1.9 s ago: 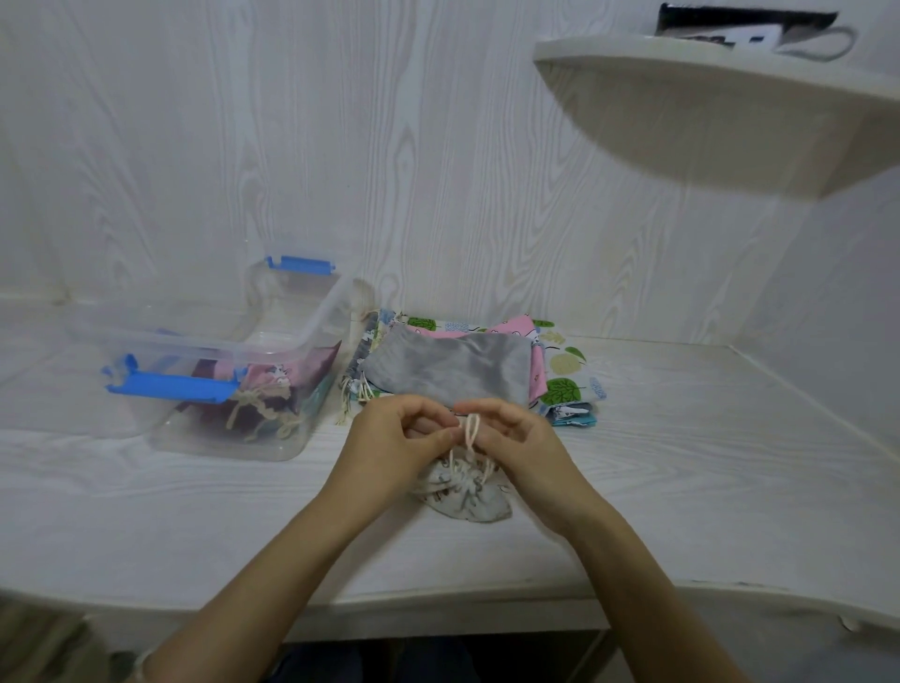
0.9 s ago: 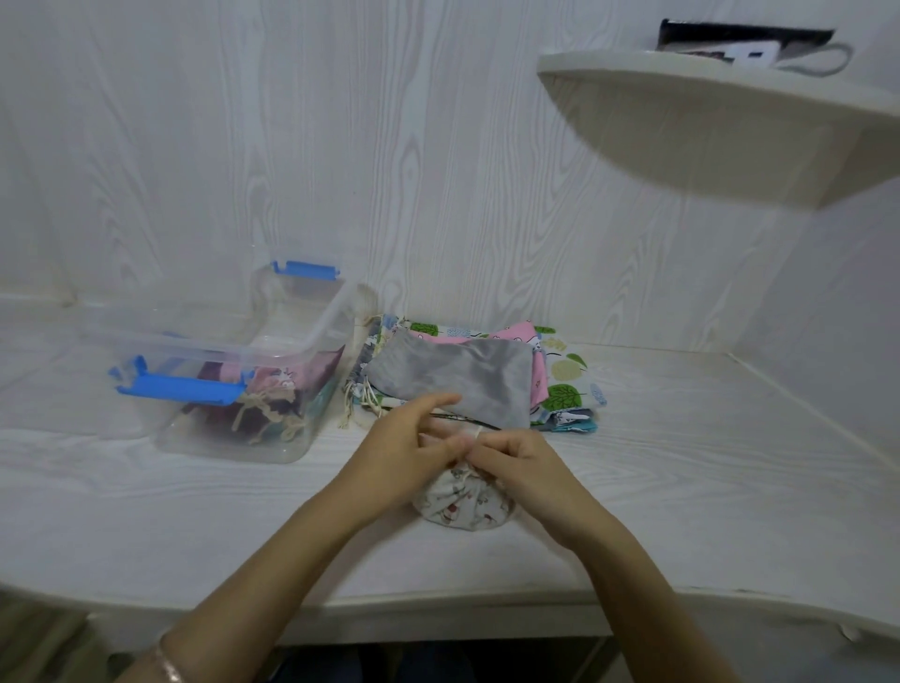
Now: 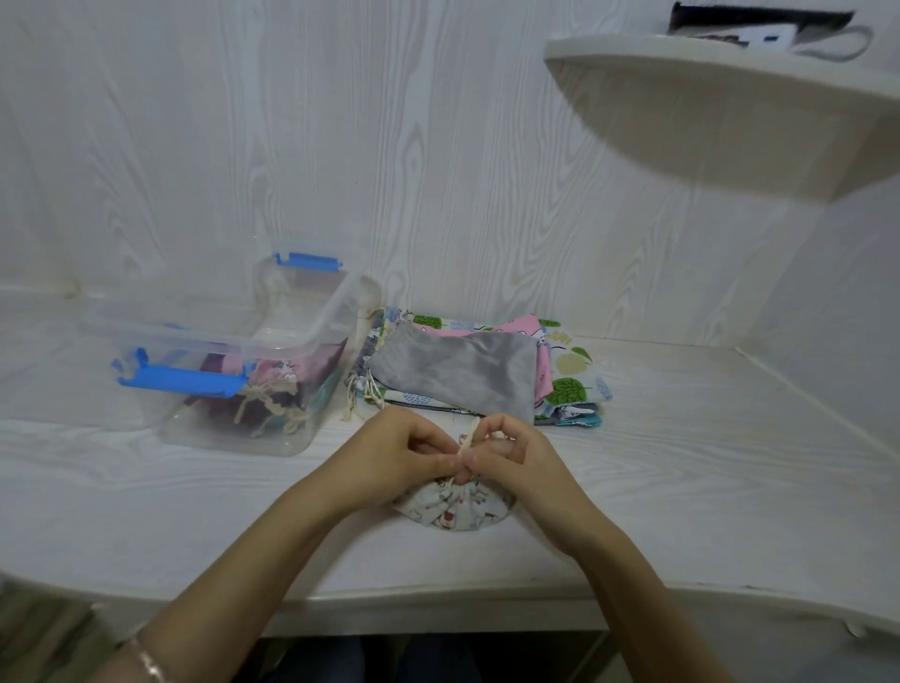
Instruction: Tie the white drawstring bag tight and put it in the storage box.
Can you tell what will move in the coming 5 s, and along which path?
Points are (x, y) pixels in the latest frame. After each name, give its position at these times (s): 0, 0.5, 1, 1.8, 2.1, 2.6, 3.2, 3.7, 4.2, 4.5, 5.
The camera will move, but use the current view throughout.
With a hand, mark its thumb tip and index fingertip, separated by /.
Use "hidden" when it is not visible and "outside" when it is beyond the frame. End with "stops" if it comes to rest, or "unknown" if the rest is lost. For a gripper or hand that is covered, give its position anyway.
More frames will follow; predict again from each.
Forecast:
white patterned drawstring bag: (456, 499) (452, 495) (457, 495) (447, 493) (452, 480) (457, 491) (461, 503) (455, 510) (430, 517) (432, 513) (442, 510)
left hand: (468, 459)/(468, 467) (460, 449)/(453, 462) (458, 440)/(455, 447) (456, 449)/(456, 462) (436, 447)/(436, 450) (441, 462)/(443, 461) (449, 463)/(461, 444) (455, 484)/(445, 456) (433, 492)/(438, 461) (431, 488)/(438, 454) (439, 475)/(440, 475)
right hand: (463, 461)/(468, 449) (459, 452)/(450, 441) (460, 451)/(437, 461) (454, 456)/(459, 465) (477, 462)/(481, 472) (451, 450)/(470, 498) (452, 474)/(444, 464) (453, 489)/(475, 468) (447, 487)/(433, 475) (443, 481)/(429, 475) (442, 478)/(436, 481)

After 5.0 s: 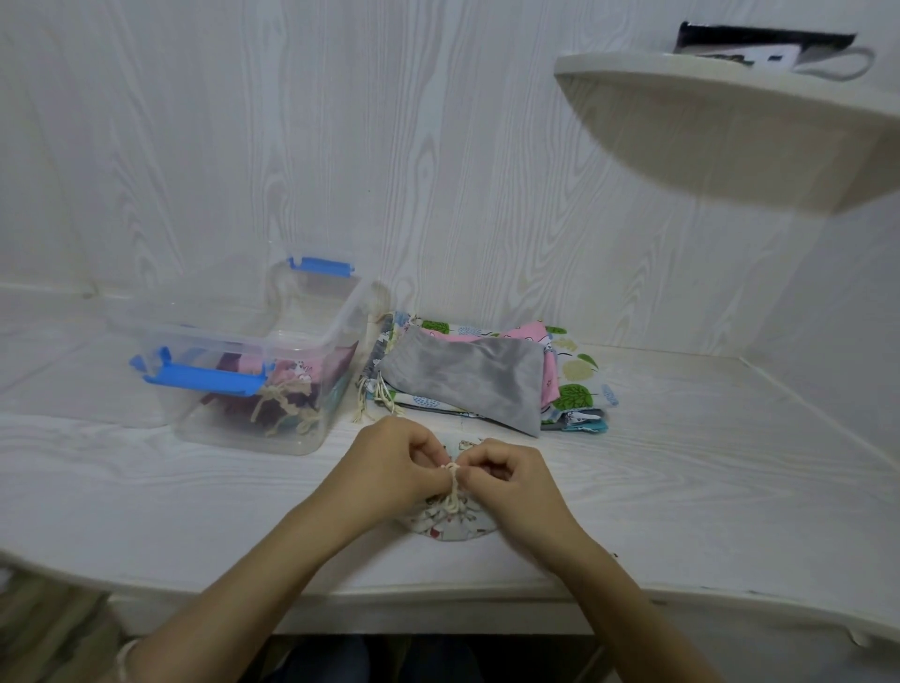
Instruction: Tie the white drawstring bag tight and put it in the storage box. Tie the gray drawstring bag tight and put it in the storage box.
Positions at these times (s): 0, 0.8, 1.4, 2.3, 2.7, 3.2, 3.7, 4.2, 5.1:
white patterned drawstring bag: (453, 510) (459, 512) (447, 507) (458, 446) (441, 265) (292, 221) (283, 339) (285, 352) (285, 352)
gray drawstring bag: (465, 373) (465, 373) (465, 373) (465, 373) (465, 373) (465, 373) (465, 373) (465, 373) (517, 365)
left hand: (449, 475)/(451, 476) (448, 473)/(448, 475) (451, 459)/(459, 476) (424, 398)/(420, 485) (407, 199)/(481, 268) (268, 171)/(323, 216) (246, 362)/(246, 368) (330, 256)/(327, 251) (466, 327)/(472, 341)
right hand: (453, 478)/(447, 481) (456, 472)/(443, 485) (451, 461)/(450, 461) (463, 422)/(464, 407) (444, 268)/(451, 246) (311, 207)/(314, 194) (271, 328)/(284, 335) (352, 239)/(337, 250) (462, 365)/(449, 328)

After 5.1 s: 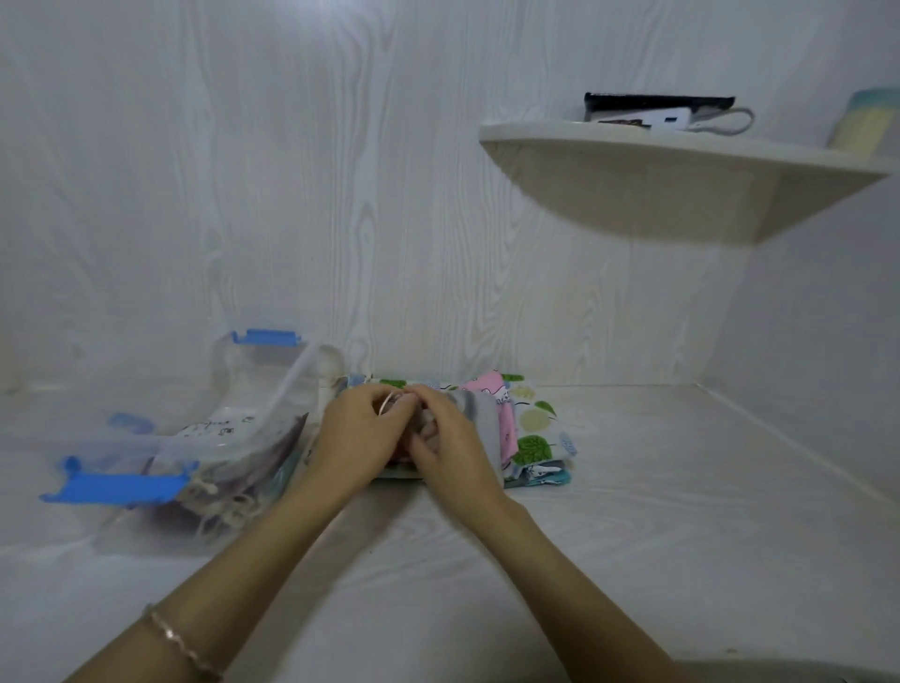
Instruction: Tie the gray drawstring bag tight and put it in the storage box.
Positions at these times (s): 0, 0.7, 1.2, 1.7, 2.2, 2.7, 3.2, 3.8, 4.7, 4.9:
gray drawstring bag: (475, 420) (450, 438) (455, 440) (428, 486) (419, 522) (414, 538) (424, 539) (411, 543) (396, 552) (402, 545)
left hand: (409, 394)/(417, 408) (353, 429)/(378, 445) (346, 385)/(371, 376) (279, 366)/(293, 386) (258, 373)/(263, 390) (424, 383)/(432, 417) (412, 442)/(399, 498) (412, 422)/(393, 466) (398, 433)/(388, 454) (386, 398)/(378, 453)
right hand: (410, 433)/(392, 397) (463, 392)/(450, 416) (508, 359)/(492, 352) (512, 388)/(510, 393) (490, 420)/(479, 434) (389, 452)/(399, 471) (415, 471)/(389, 441) (408, 469)/(373, 453) (381, 446)/(371, 417) (426, 404)/(399, 412)

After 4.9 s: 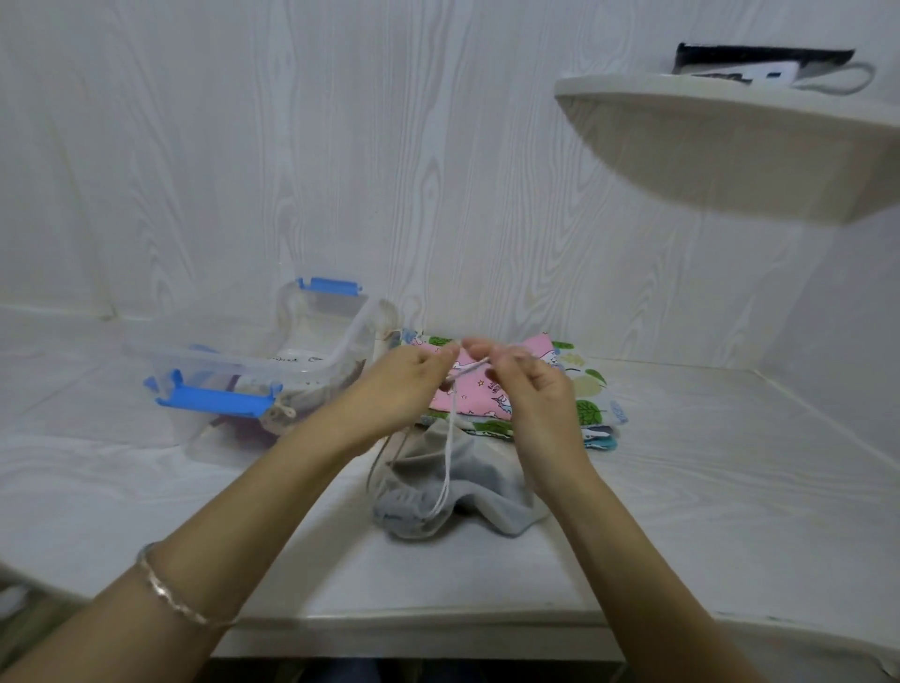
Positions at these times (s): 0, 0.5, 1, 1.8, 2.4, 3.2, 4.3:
gray drawstring bag: (453, 484) (472, 467) (470, 478) (459, 475) (463, 479) (460, 485) (460, 475)
left hand: (455, 343)/(445, 393) (406, 307)/(393, 352) (497, 377)/(507, 394) (426, 338)/(453, 347) (471, 378)/(461, 400) (459, 402)/(450, 421) (452, 393)/(451, 417)
right hand: (493, 352)/(466, 357) (563, 354)/(551, 369) (493, 283)/(471, 316) (438, 408)/(429, 421) (473, 382)/(456, 408) (468, 417)/(448, 420) (465, 405)/(455, 397)

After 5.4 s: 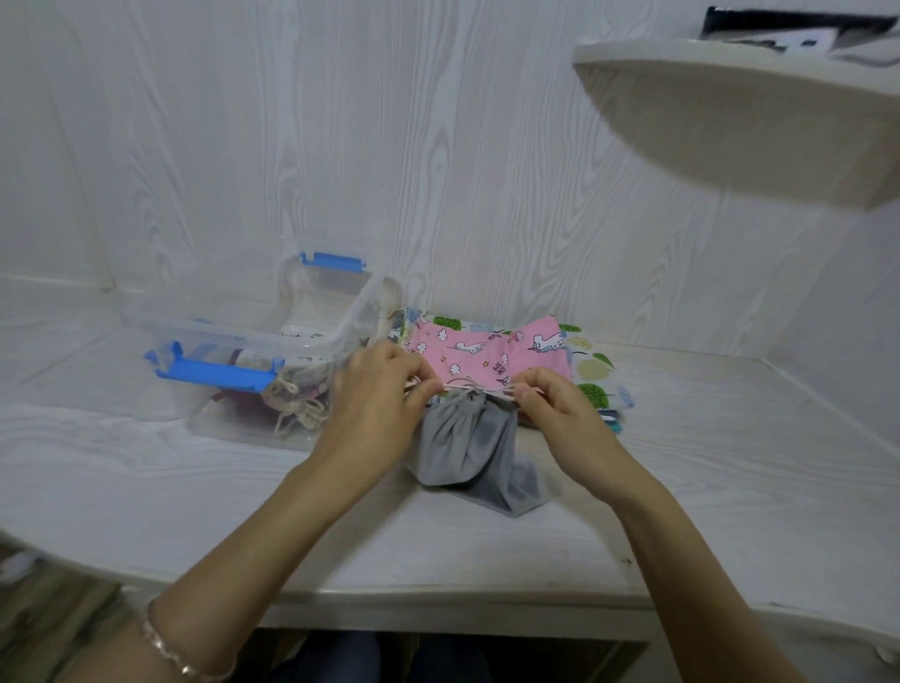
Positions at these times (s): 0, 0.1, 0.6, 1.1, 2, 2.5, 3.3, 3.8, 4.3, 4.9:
gray drawstring bag: (472, 451) (474, 452) (477, 480) (467, 486) (464, 482) (464, 479) (472, 473) (484, 441) (449, 206) (272, 188)
left hand: (436, 378)/(434, 388) (437, 374)/(433, 384) (451, 405)/(454, 410) (474, 417)/(482, 392) (473, 416)/(463, 404) (464, 400)/(465, 425) (430, 405)/(422, 425) (437, 358)/(413, 405) (440, 176)/(513, 258) (257, 149)/(343, 208)
right hand: (514, 388)/(509, 404) (507, 391)/(500, 407) (458, 425)/(461, 439) (464, 437)/(455, 432) (467, 416)/(456, 423) (467, 412)/(469, 421) (505, 422)/(506, 421) (480, 396)/(476, 388) (479, 147)/(481, 118) (336, 189)/(332, 171)

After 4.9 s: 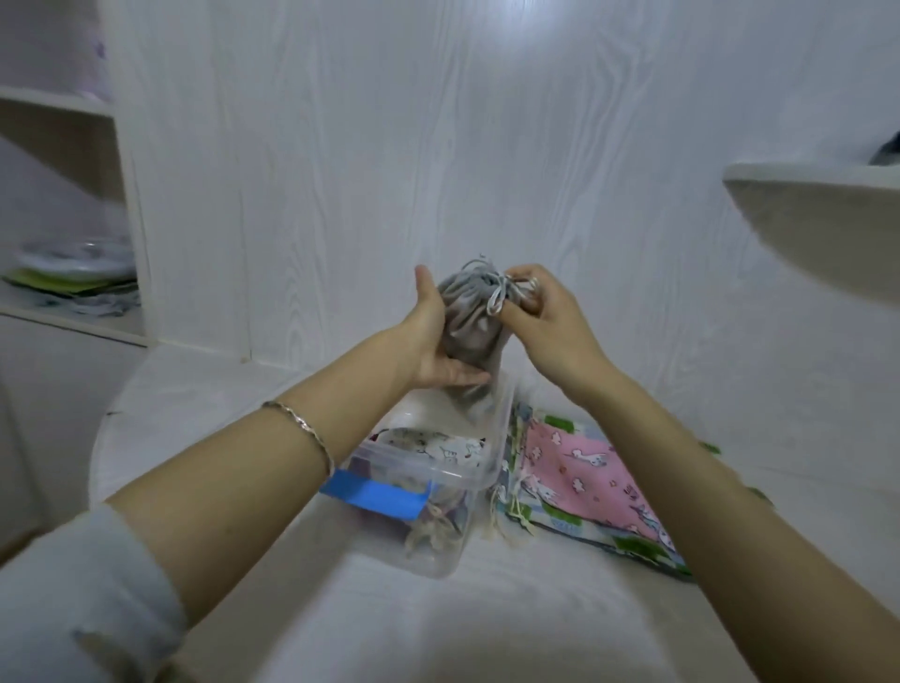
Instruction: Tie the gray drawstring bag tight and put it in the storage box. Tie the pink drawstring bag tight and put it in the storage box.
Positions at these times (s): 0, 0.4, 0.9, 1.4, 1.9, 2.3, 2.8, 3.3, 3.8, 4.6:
gray drawstring bag: (474, 327) (411, 436) (441, 446) (450, 452) (462, 470) (462, 470) (462, 470) (462, 470) (462, 470) hidden
pink unicorn drawstring bag: (591, 479) (591, 479) (591, 479) (591, 479) (591, 479) (591, 479) (694, 494) (686, 453) (702, 450) (649, 570)
left hand: (422, 263)/(489, 316) (430, 354)/(419, 361) (405, 486)/(422, 495) (413, 483)/(425, 491) (542, 375)/(539, 370) (532, 484)/(538, 474) (630, 425)/(628, 430) (809, 523)/(642, 439) (670, 346)/(672, 313) (560, 367)/(568, 397)
right hand: (495, 305)/(497, 290) (428, 428)/(427, 428) (472, 442)/(468, 433) (454, 457)/(446, 436) (528, 323)/(507, 313) (645, 491)/(626, 497) (634, 457)/(622, 445) (773, 344)/(732, 330) (891, 274)/(827, 273) (795, 447)/(824, 500)

